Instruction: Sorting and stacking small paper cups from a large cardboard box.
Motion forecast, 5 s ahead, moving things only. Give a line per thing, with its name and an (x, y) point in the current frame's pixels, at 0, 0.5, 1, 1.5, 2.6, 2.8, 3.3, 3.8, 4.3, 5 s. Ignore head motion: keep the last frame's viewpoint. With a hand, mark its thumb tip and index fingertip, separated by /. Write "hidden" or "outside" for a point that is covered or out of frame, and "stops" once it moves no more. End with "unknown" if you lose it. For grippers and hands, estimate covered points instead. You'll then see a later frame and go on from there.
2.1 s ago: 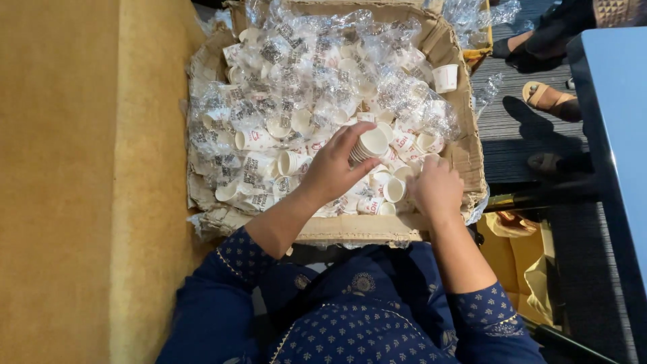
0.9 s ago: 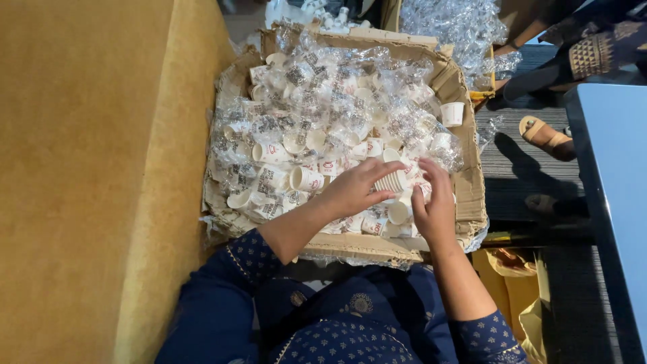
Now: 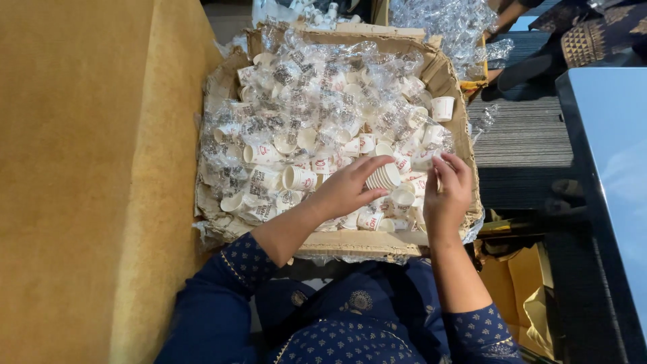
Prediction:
stack of nested white paper cups: (383, 178) (386, 173) (384, 171) (386, 173) (389, 178) (387, 172) (389, 176) (393, 177) (380, 164) (383, 178)
white paper cup with red print: hidden hidden hidden hidden hidden (431, 183) (442, 168) (412, 171) hidden hidden
left hand: (389, 194)/(395, 159) (390, 194)/(387, 146) (386, 187)/(393, 151) (387, 189)/(394, 151) (388, 195)/(402, 161) (384, 188)/(393, 154) (390, 193)/(400, 153) (391, 200)/(405, 161) (382, 182)/(380, 140) (381, 198)/(399, 168)
right hand: (432, 168)/(436, 158) (401, 182)/(402, 172) (423, 186)/(418, 176) (420, 189)/(429, 166) (412, 184)/(408, 171) (390, 202)/(394, 192) (448, 183)/(461, 170) (425, 186)/(429, 169) (417, 181)/(414, 173) (408, 194)/(394, 178)

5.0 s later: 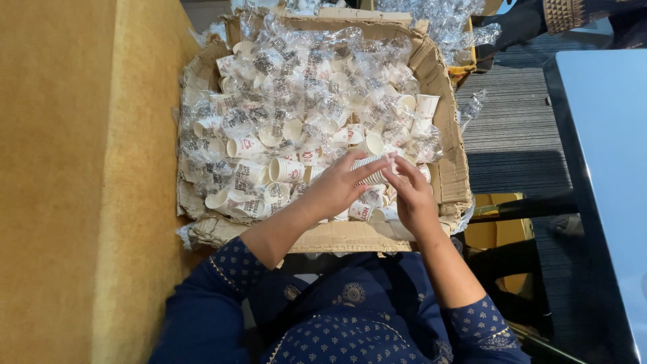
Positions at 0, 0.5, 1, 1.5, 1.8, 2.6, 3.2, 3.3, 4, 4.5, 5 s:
stack of nested white paper cups: (373, 170) (373, 166) (371, 164) (371, 165) (378, 173) (381, 182) (417, 167) (416, 167) (384, 185) (384, 195) (390, 175)
white paper cup with red print: hidden hidden (401, 186) (398, 165) (395, 171) hidden hidden hidden hidden hidden hidden
left hand: (372, 190)/(389, 160) (369, 181)/(381, 149) (369, 181)/(382, 149) (367, 182)/(384, 152) (371, 191)/(389, 159) (379, 209)/(372, 151) (348, 134)/(353, 113) (344, 126)/(347, 119) (392, 161)/(379, 128) (377, 194)/(389, 164) (321, 189)/(318, 163)
right hand: (399, 185)/(384, 170) (380, 205)/(384, 190) (392, 183)/(398, 178) (394, 183)/(410, 158) (384, 187)/(397, 160) (370, 212)/(390, 158) (402, 179)/(435, 147) (400, 181)/(431, 146) (374, 212)/(399, 153) (366, 210)/(392, 153) (376, 194)/(404, 149)

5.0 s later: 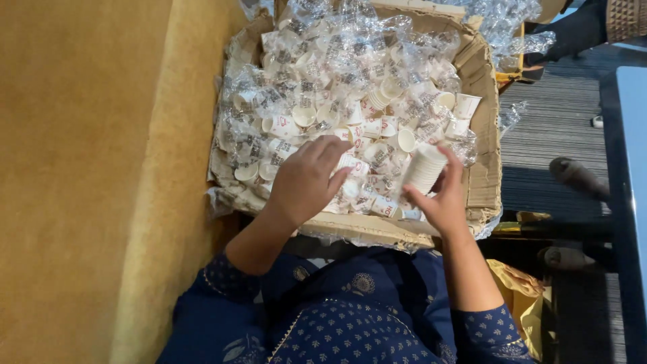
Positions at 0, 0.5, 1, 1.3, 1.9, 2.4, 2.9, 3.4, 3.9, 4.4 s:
stack of nested white paper cups: (423, 171) (419, 144) (395, 158) (382, 160) (396, 161) (383, 164) (394, 162) (389, 164) (397, 161) (438, 159)
white paper cup with red print: hidden (355, 102) (378, 122) (378, 146) hidden hidden hidden hidden hidden hidden
white paper cup with red print: hidden hidden hidden hidden (345, 132) (382, 133) hidden hidden hidden hidden
left hand: (353, 174)/(353, 148) (351, 119)/(364, 101) (372, 110)/(365, 113) (376, 136)/(365, 138) (344, 142)/(341, 119) (374, 139)/(377, 126) (362, 117)/(360, 119) (363, 117)/(364, 107) (370, 128)/(375, 129) (380, 143)/(404, 128)
right hand: (405, 188)/(441, 147) (396, 158)/(442, 121) (374, 179)/(415, 127) (373, 184)/(404, 132) (377, 183)/(415, 138) (369, 190)/(403, 135) (376, 184)/(412, 140) (374, 187)/(403, 139) (378, 183)/(421, 141) (411, 170)/(476, 144)

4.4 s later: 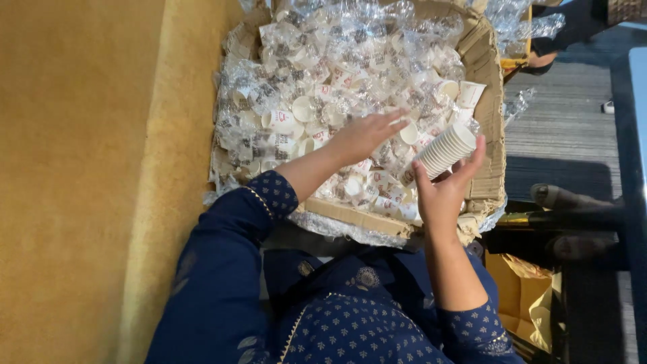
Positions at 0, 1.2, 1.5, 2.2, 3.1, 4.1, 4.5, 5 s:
stack of nested white paper cups: (444, 153) (388, 172) (407, 156) (399, 153) (437, 132) (418, 147) (415, 151) (403, 159)
white paper cup with red print: hidden hidden (380, 140) (399, 122) hidden hidden hidden hidden
white paper cup with red print: hidden hidden hidden hidden hidden (385, 148) (388, 116) (393, 139)
left hand: (384, 137)/(408, 122) (398, 174)/(391, 160) (377, 135)/(372, 131) (386, 131)/(388, 104) (394, 152)/(399, 124) (392, 160)/(388, 138) (383, 115)/(377, 98) (406, 145)/(402, 124)
right hand: (416, 165)/(482, 137) (375, 192)/(410, 141) (386, 179)/(435, 136) (386, 176)/(419, 127) (409, 153)/(479, 113) (394, 174)/(450, 128) (393, 178)/(445, 133) (390, 185)/(429, 136)

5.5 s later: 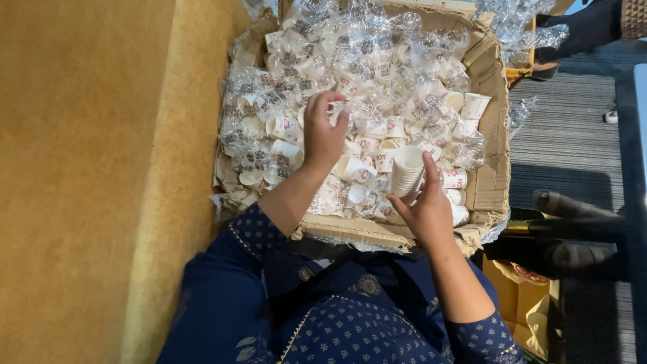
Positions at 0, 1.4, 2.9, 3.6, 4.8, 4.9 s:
stack of nested white paper cups: (406, 172) (408, 172) (382, 136) (390, 136) (437, 145) (437, 145)
left hand: (351, 110)/(348, 102) (405, 145)/(406, 128) (390, 141)/(369, 109) (395, 159)/(385, 121) (396, 184)/(402, 130) (398, 187)/(406, 133)
right hand: (389, 199)/(430, 155) (390, 199)/(434, 149) (368, 177)/(401, 116) (468, 107)/(476, 89) (411, 170)/(480, 122) (413, 170)/(481, 123)

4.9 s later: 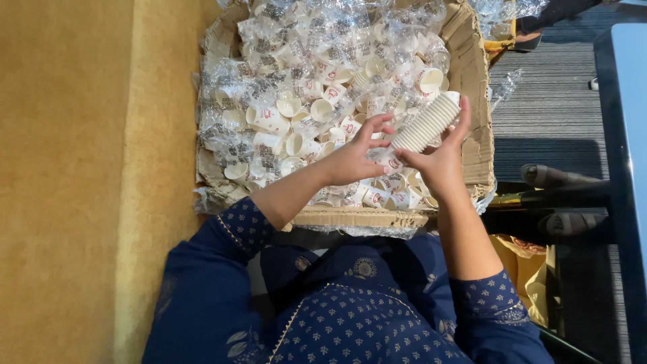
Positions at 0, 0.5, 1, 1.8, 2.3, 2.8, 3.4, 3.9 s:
stack of nested white paper cups: (424, 125) (453, 126) (461, 126) (474, 131) (465, 154) (446, 146) (417, 148) (400, 161)
clear plastic sleeve: hidden (350, 87) (395, 133) (370, 122) (373, 125) (378, 135) hidden hidden
left hand: (387, 171)/(390, 115) (332, 86)/(328, 70) (364, 129)/(358, 106) (344, 108)/(345, 109) (351, 112)/(345, 120) (380, 147)/(362, 117) (392, 159)/(389, 120) (396, 172)/(393, 133)
right hand: (401, 153)/(466, 99) (428, 139)/(513, 117) (428, 139)/(525, 127) (443, 142)/(541, 142) (417, 164)/(540, 182) (400, 152)/(497, 171) (398, 173)/(449, 162) (399, 184)/(435, 143)

